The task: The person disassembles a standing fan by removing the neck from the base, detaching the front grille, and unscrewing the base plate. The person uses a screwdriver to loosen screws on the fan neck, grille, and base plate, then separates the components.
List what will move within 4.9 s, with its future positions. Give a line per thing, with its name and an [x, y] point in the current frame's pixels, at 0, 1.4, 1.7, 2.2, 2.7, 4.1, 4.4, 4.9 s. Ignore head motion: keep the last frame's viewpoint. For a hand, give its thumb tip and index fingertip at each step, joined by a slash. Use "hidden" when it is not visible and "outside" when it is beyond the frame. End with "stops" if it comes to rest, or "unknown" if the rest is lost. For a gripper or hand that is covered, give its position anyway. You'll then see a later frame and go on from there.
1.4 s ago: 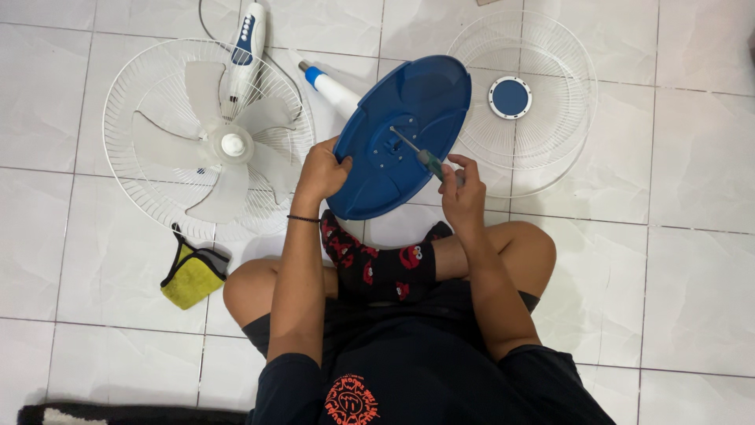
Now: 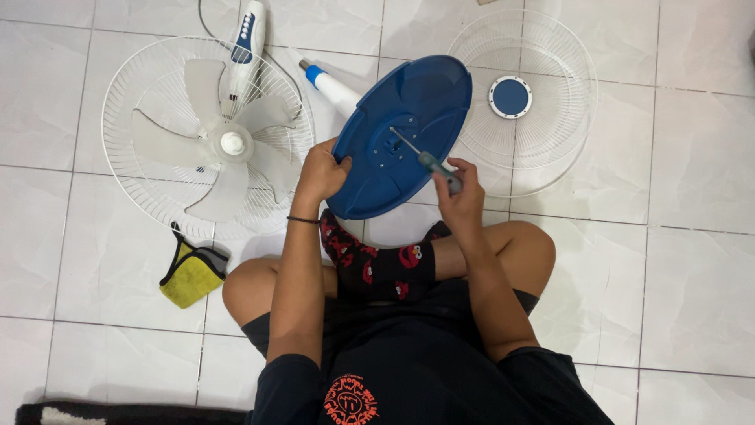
left hand: [348, 160]/[353, 144] [348, 158]/[353, 145] [349, 157]/[354, 146] [350, 157]/[351, 134] [351, 158]/[351, 138] [351, 158]/[352, 141] [356, 155]/[326, 119] [391, 138]/[391, 120]

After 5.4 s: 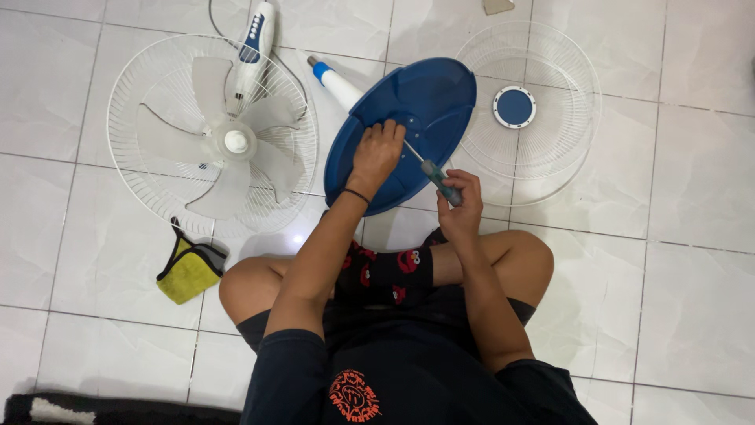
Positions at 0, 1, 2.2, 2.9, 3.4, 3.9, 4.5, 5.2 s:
green-handled screwdriver: [429, 169] [504, 226] [617, 288] [441, 195] [410, 185] stops
left hand: [394, 137]/[395, 134] [430, 207]/[432, 210] [544, 209]/[543, 205] [368, 173]/[342, 165] [346, 163]/[341, 159] stops
right hand: [438, 191]/[445, 182] [522, 233]/[532, 229] [624, 307]/[630, 310] [456, 208]/[460, 200] [424, 201]/[430, 192] [428, 198]/[433, 191] [428, 199]/[433, 193] [428, 193]/[419, 198]

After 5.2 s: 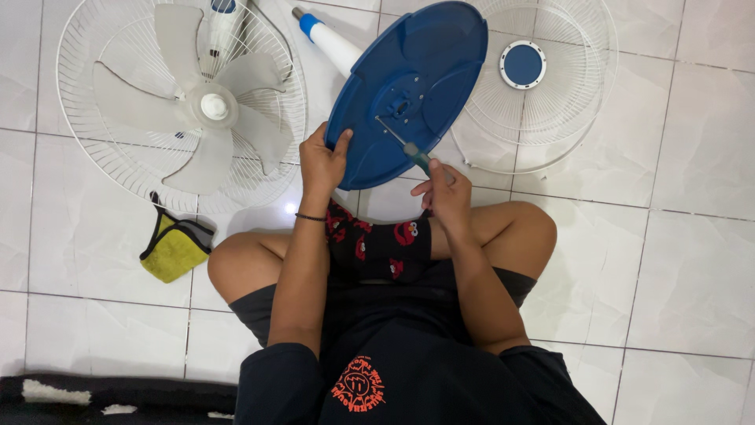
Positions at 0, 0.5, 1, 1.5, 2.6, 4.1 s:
right hand: [433, 160]/[423, 166] [422, 167]/[425, 152] [430, 171]/[413, 156] [423, 162]/[427, 158] [416, 170]/[427, 158] [427, 163]/[432, 158]

